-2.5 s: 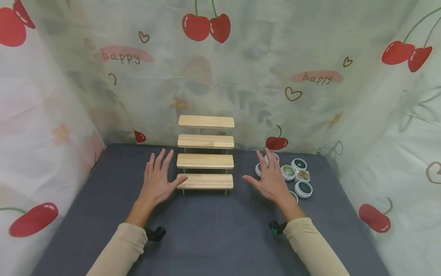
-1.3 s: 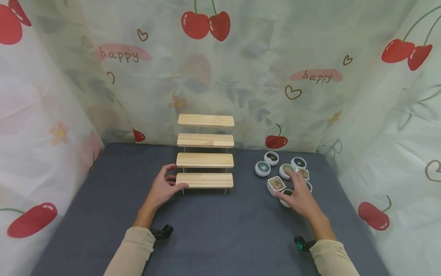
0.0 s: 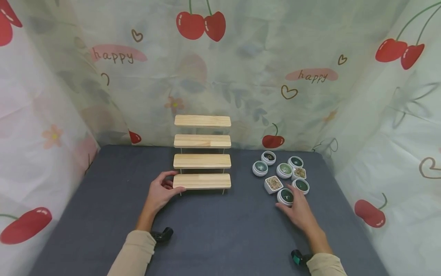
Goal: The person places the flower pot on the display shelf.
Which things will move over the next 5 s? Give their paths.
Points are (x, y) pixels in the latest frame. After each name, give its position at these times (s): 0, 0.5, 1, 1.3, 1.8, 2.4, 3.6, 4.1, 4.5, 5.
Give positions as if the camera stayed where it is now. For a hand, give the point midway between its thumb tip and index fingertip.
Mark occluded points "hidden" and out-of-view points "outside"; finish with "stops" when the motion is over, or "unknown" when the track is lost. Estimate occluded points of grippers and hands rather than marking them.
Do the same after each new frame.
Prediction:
round white pot with dark green succulent: (285, 198) (285, 197) (282, 191) (273, 185) (257, 178) (233, 171) (194, 176) (191, 177) stops
right hand: (280, 192) (280, 192) (276, 187) (269, 182) (253, 176) (232, 171) (196, 174) stops

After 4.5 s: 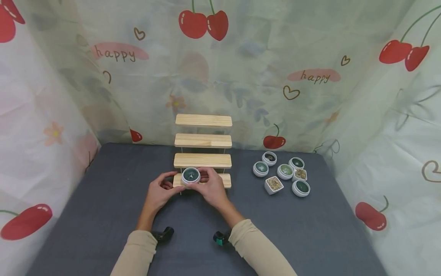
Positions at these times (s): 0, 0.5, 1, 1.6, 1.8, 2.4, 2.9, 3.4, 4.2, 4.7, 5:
square white pot with tan succulent: (274, 186) (274, 186) (274, 186) (274, 186) (274, 186) (274, 186) (274, 185) (273, 184) (259, 173) (242, 171) (230, 172)
right hand: (193, 175) (195, 176) (218, 173) (259, 169) (266, 170) (270, 178) (269, 181) (269, 181) (256, 172) (240, 169) (230, 170)

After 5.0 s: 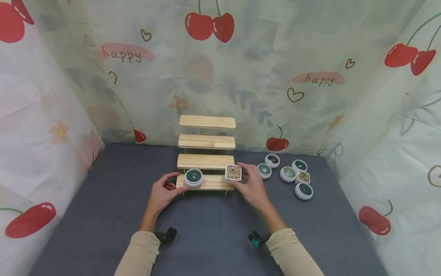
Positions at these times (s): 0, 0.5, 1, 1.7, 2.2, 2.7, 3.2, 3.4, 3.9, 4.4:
square white pot with tan succulent: (234, 173) (222, 176) (218, 177) stops
right hand: (233, 172) (222, 174) (219, 176) (219, 175) (219, 174) (230, 173) (249, 170) (255, 170) (259, 169) (261, 169)

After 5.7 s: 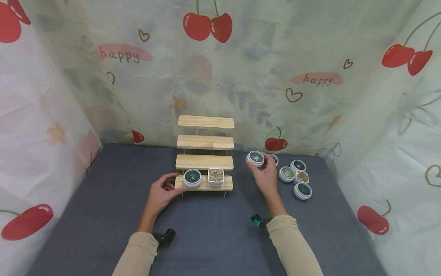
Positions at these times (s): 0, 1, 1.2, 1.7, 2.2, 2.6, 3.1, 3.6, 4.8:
round white pot with blue-green succulent: (256, 159) (222, 151) (215, 151) (200, 154) (194, 155) stops
right hand: (253, 157) (221, 151) (213, 150) (200, 154) (195, 154) (194, 155) (195, 155) (200, 154) (256, 151)

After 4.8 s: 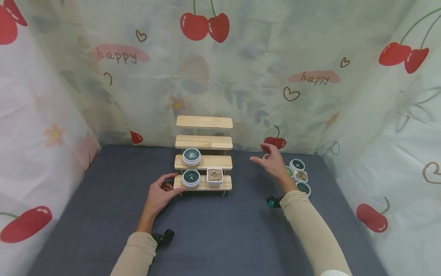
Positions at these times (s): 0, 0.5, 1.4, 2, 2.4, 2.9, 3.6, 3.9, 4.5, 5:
round white pot with dark brown succulent: (267, 157) (267, 157) (269, 159) (268, 153) (260, 147) (246, 146) (226, 154) (221, 154) (217, 157) (216, 157)
right hand: (255, 151) (265, 154) (267, 156) (265, 150) (257, 146) (243, 146) (225, 154) (220, 154) (218, 155) (217, 156)

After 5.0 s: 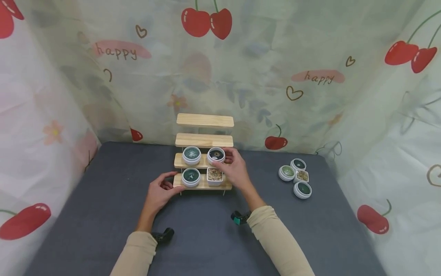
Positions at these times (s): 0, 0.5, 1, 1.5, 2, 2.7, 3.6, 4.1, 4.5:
round white pot with dark green succulent: (302, 189) (302, 189) (302, 189) (302, 189) (302, 189) (302, 189) (302, 191) (300, 188) (291, 177)
right hand: (217, 155) (218, 155) (231, 155) (255, 155) (282, 159) (299, 174) (299, 185) (298, 183) (289, 172)

